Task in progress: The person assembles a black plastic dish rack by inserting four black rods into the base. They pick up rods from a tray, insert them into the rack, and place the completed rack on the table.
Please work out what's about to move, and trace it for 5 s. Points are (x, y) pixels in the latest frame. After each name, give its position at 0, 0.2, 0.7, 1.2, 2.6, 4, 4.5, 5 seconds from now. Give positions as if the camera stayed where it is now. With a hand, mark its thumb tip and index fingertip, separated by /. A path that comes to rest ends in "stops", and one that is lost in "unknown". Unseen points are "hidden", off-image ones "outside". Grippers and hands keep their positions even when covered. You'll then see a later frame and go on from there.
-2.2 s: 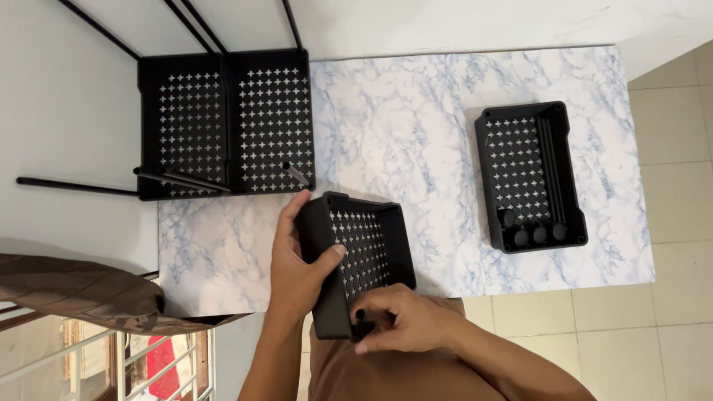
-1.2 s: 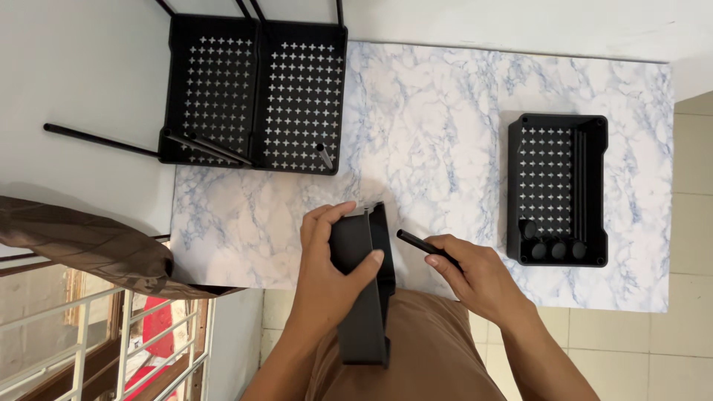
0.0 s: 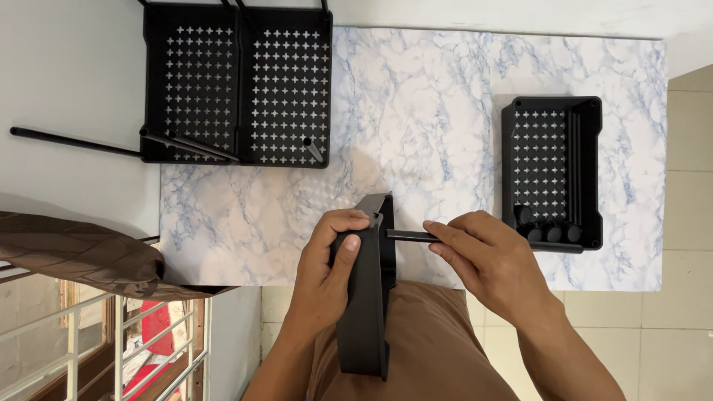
black perforated plastic basket: (365, 286) (365, 287) (366, 288) (366, 287) (380, 281) (391, 274) (445, 260) (518, 242)
black rod: (479, 242) (479, 238) (499, 233) (501, 235) (511, 234) (530, 237) (532, 262) (540, 218)
black plastic tray with rods and caps: (551, 173) (551, 173) (551, 173) (551, 173) (551, 173) (551, 173) (548, 171) (570, 131)
left hand: (354, 236)/(365, 226) (355, 236)/(365, 226) (358, 235)/(368, 226) (360, 230)/(371, 223) (405, 253)/(384, 217) (406, 246)/(384, 207) (451, 233)/(430, 197) (518, 218)/(492, 185)
right hand: (432, 247)/(429, 224) (427, 248)/(425, 225) (427, 244)/(419, 223) (422, 242)/(410, 222) (457, 242)/(429, 214) (498, 208)/(516, 193) (499, 251)/(512, 231) (514, 209)/(521, 201)

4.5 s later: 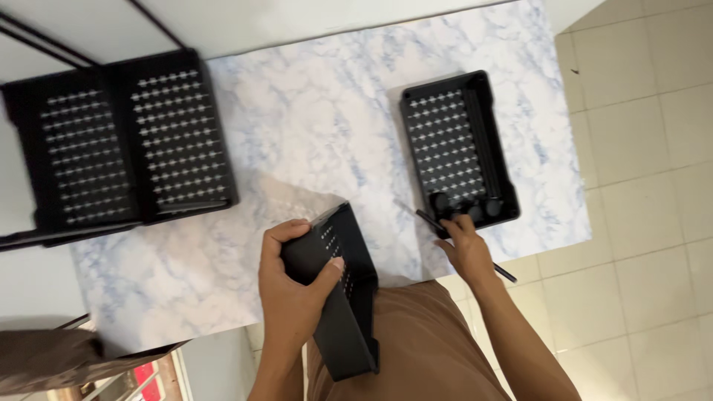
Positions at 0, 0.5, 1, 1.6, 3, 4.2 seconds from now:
black perforated plastic basket: (334, 290) (397, 255) (416, 246) (424, 251) outside (271, 344)
black rod: (466, 245) (464, 199) (467, 171) (479, 162) (319, 332) (361, 255)
black plastic tray with rods and caps: (458, 153) (469, 108) (477, 80) (489, 74) (439, 92) (439, 92)
left hand: (336, 260)/(307, 230) (393, 231)/(359, 205) (412, 211)/(375, 188) (418, 218)/(385, 194) (228, 372)/(189, 347) (287, 310)/(250, 282)
right hand: (433, 242)/(441, 219) (438, 197)/(442, 187) (443, 172)/(445, 162) (453, 165)/(456, 149) (297, 342)/(279, 320) (317, 273)/(289, 273)

